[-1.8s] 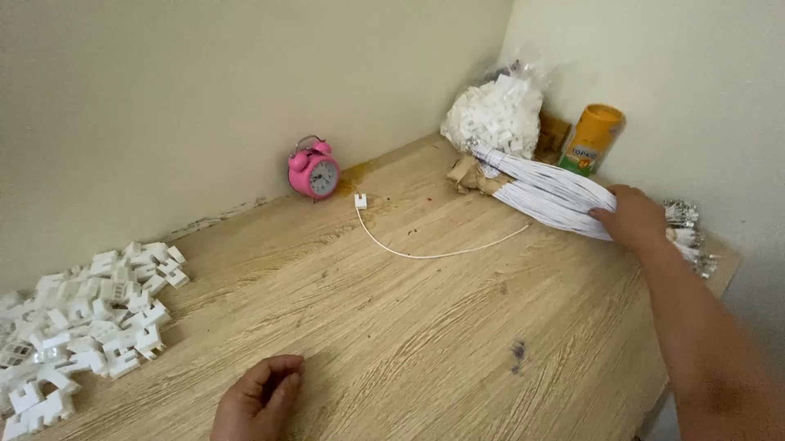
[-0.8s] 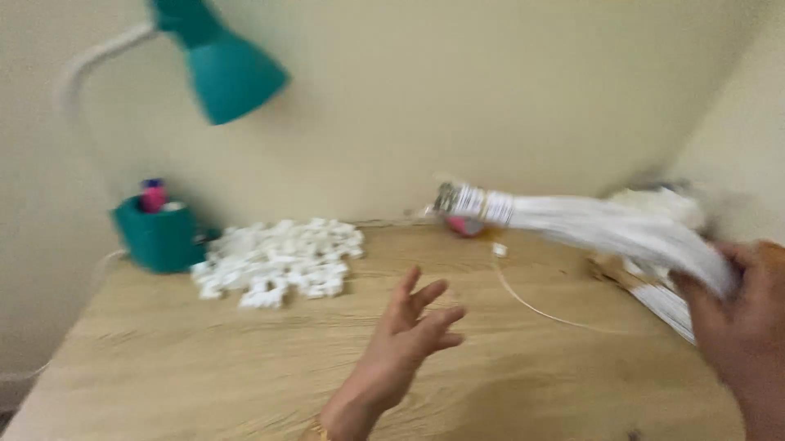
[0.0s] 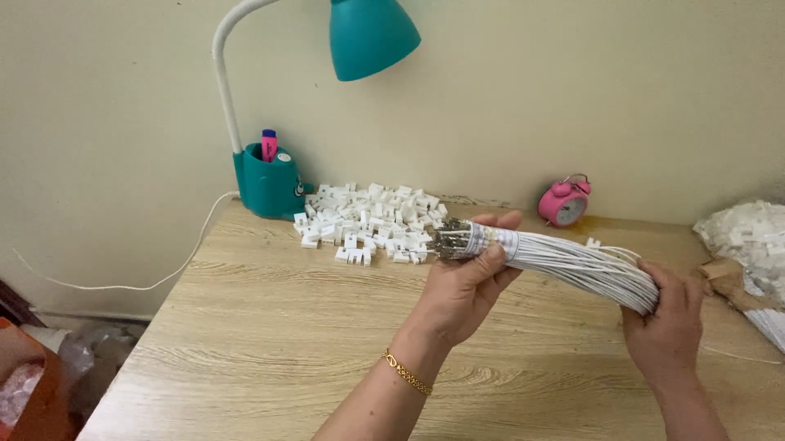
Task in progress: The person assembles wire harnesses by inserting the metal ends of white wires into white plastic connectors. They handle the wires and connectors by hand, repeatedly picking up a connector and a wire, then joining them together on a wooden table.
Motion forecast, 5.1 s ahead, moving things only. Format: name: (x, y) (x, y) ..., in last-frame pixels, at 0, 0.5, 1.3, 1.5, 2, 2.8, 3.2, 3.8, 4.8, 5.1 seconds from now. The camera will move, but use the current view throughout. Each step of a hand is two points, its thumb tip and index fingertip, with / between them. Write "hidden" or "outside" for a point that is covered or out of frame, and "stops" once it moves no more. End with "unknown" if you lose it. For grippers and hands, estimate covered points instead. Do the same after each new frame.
large bundle of white wires: (589, 268) (582, 275) (724, 251) (760, 270) (693, 311) (616, 331) (614, 352) (612, 365) (604, 372) (611, 369)
yellow rubber band: hidden hidden hidden (579, 318) (530, 281) (503, 284) (485, 285) (491, 273) (485, 280) (496, 279)
left hand: (499, 250)/(495, 223) (489, 247)/(481, 224) (543, 268)/(505, 191) (533, 277)/(518, 238) (515, 285)/(487, 255) (482, 289)/(479, 257) (465, 293)/(451, 241) (483, 282)/(482, 281) (477, 289)/(473, 291) (483, 284)/(483, 288)
right hand: (628, 305)/(644, 264) (627, 310)/(638, 271) (663, 281)/(673, 278) (669, 276)/(689, 274) (636, 292)/(622, 270) (540, 307)/(536, 268) (482, 310)/(480, 291) (494, 294)/(497, 277) (484, 302)/(490, 283) (491, 298)/(494, 263)

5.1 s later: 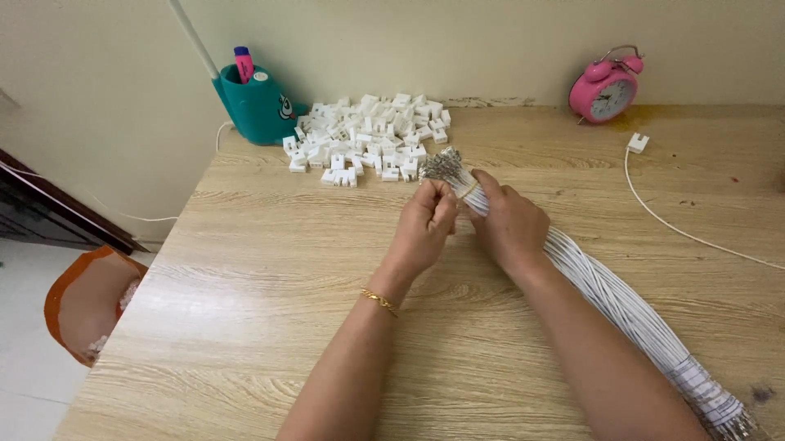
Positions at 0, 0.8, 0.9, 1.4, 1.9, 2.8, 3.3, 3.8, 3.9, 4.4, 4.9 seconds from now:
large bundle of white wires: (604, 289) (587, 275) (586, 275) (585, 269) (606, 274) (597, 272) (593, 269) (595, 243) (593, 241) (604, 254) (605, 256)
yellow rubber band: (467, 191) (468, 190) (468, 190) (468, 189) (491, 165) (502, 162) hidden hidden hidden hidden (441, 212)
left hand: (452, 198)/(452, 203) (421, 194)/(434, 139) (414, 195)/(431, 140) (385, 186)/(395, 134) (425, 177)/(427, 147) (490, 208)/(490, 210) (462, 212)/(470, 175) (383, 160)/(406, 155) (378, 158)/(402, 156) (394, 196)/(407, 199) (404, 191)/(413, 192)
right hand: (471, 214)/(476, 174) (471, 218)/(443, 186) (466, 215)/(438, 187) (465, 202)/(472, 161) (491, 173)/(514, 141) (489, 182)/(510, 141) (476, 230)/(471, 206) (471, 213)/(451, 192) (459, 219)/(448, 192) (486, 186)/(497, 150) (487, 183)/(504, 148)

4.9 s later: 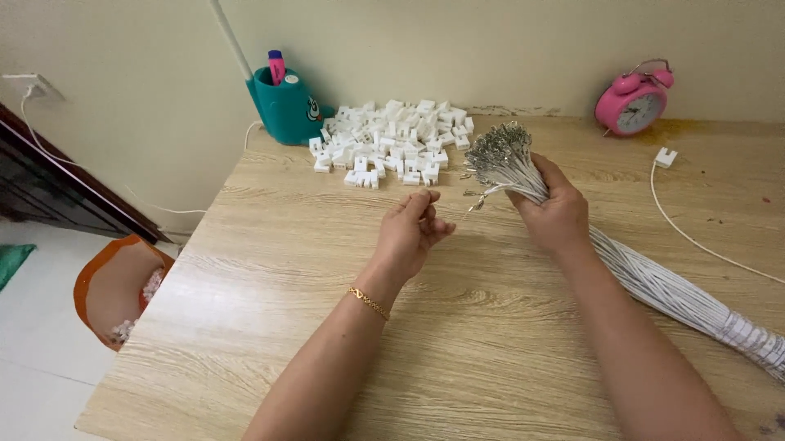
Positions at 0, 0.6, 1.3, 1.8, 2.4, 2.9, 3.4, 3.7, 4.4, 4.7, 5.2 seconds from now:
large bundle of white wires: (628, 269) (636, 275) (635, 273) (635, 276) (638, 277) (638, 278) (633, 277) (633, 277) (628, 267) (642, 280) (629, 276)
yellow rubber band: (462, 218) (467, 208) (472, 198) (491, 197) (517, 196) (530, 211) (546, 230) (525, 208) (466, 211) (447, 213) (483, 215)
left hand: (427, 195)/(437, 197) (466, 225)/(457, 238) (460, 202)/(465, 215) (484, 206)/(488, 198) (505, 220)/(496, 224) (464, 207)/(458, 206) (536, 268)/(533, 271) (508, 231)/(518, 221) (457, 146)/(459, 139) (420, 173)/(432, 170) (473, 220)/(472, 208)
right hand: (511, 191)/(529, 157) (516, 183)/(533, 156) (506, 192)/(523, 167) (505, 193)/(522, 167) (509, 191)/(524, 167) (513, 191)/(527, 166) (512, 193)/(525, 169) (511, 191)/(532, 162) (501, 216)/(481, 188) (524, 201)/(543, 162) (509, 207)/(522, 171)

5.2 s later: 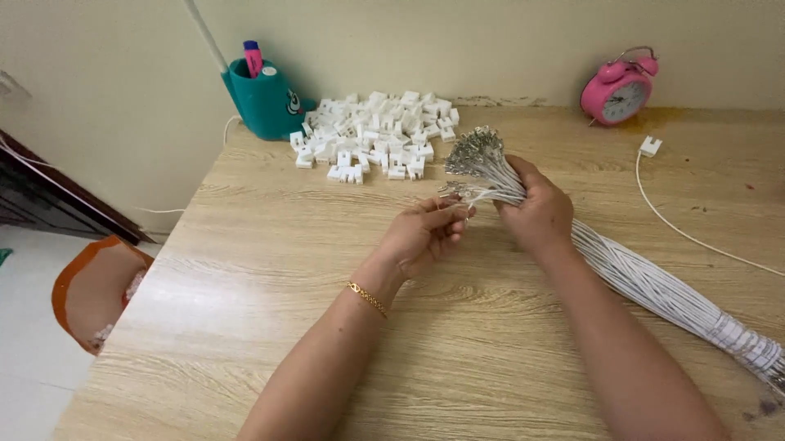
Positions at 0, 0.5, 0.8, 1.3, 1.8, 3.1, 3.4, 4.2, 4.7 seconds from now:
large bundle of white wires: (616, 266) (613, 267) (595, 257) (605, 248) (547, 242) (555, 249) (575, 258) (565, 270) (561, 270)
left hand: (459, 213)/(459, 200) (396, 207)/(398, 182) (369, 188)/(374, 165) (495, 178)/(520, 185) (443, 228)/(441, 203) (428, 260)/(436, 203) (417, 234)/(427, 218) (424, 223)/(429, 206) (420, 222)/(433, 205)
right hand: (496, 198)/(508, 162) (499, 195)/(509, 165) (475, 240)/(457, 205) (479, 194)/(473, 195) (674, 109)/(699, 93) (470, 234)/(469, 223) (491, 268)/(492, 237) (480, 326)/(474, 277) (465, 280)/(462, 240)

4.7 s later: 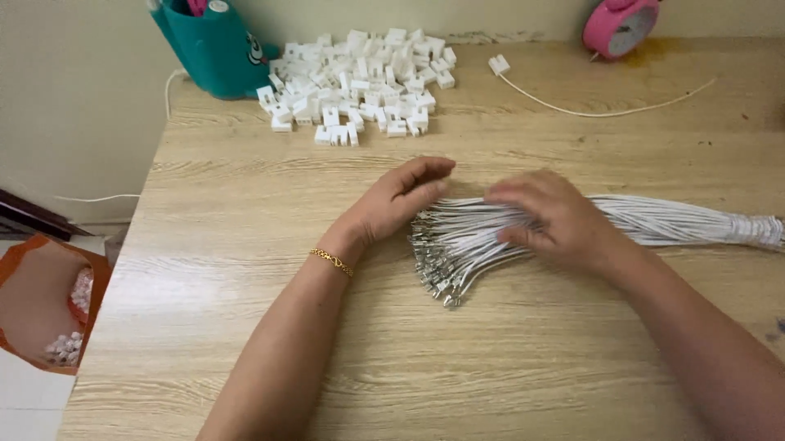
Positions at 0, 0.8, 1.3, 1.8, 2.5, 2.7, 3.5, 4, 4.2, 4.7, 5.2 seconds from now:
large bundle of white wires: (595, 220) (564, 225) stops
pile of white plastic connectors: (357, 83) (357, 83) (359, 77) (356, 84) (332, 103) (327, 112) (317, 127) (311, 127) (304, 129) (309, 136) (309, 136)
small bunch of white wires: hidden (493, 143) (504, 128) (512, 123) (508, 122) (512, 123) (507, 127) stops
left hand: (450, 185)/(454, 163) (428, 167)/(425, 138) (434, 129)/(431, 96) (470, 83)/(471, 67) (424, 104)/(424, 94) (402, 121)/(402, 113) (429, 149)/(433, 142) (383, 180)/(388, 170) (409, 103)/(420, 96) (414, 88)/(415, 94) (403, 93)/(406, 98)
right hand: (498, 243)/(490, 200) (468, 122)/(474, 137) (483, 98)/(482, 111) (493, 88)/(495, 96) (487, 91)/(490, 100) (493, 84)/(496, 96) (485, 96)/(489, 104) (486, 98)/(488, 105) (484, 109)/(487, 112) (490, 98)/(491, 108) (484, 106)/(485, 111)

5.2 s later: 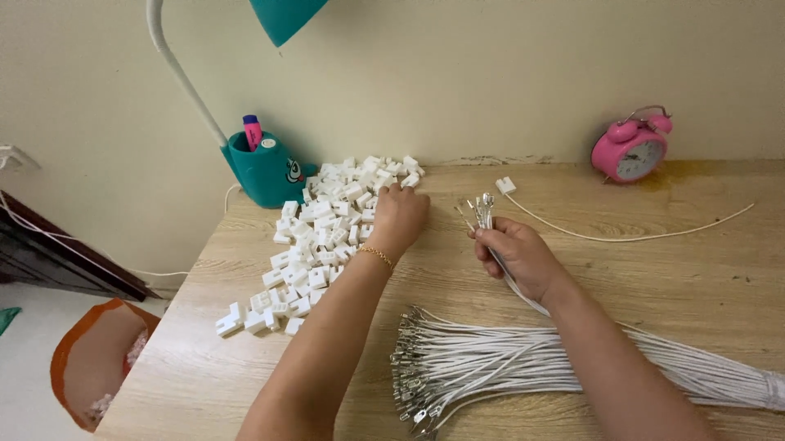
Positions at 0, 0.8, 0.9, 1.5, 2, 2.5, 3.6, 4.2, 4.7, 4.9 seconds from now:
small bunch of white wires: (494, 251) (483, 252) (480, 249) (503, 239) (486, 243) (487, 246) (482, 248) (479, 248) (476, 247) (481, 238)
white plastic connector: hidden hidden (426, 258) (439, 246) (435, 243) (434, 244) (439, 252) (444, 254) (435, 241) (444, 232)
left hand: (413, 207)/(417, 210) (435, 241)/(441, 242) (428, 234)/(435, 230) (447, 262)/(445, 237) (440, 261)/(439, 233) (441, 260)/(438, 232) (443, 269)/(442, 245) (449, 268)/(447, 243) (429, 252)/(433, 230) (389, 234)/(401, 223)
right hand: (474, 231)/(476, 234) (457, 243)/(469, 259) (460, 247)/(471, 258) (475, 236)/(482, 236) (462, 241)/(472, 251) (460, 244)/(476, 253) (463, 248)/(477, 255) (459, 247)/(468, 258) (455, 241)/(458, 260) (461, 237)/(461, 247)

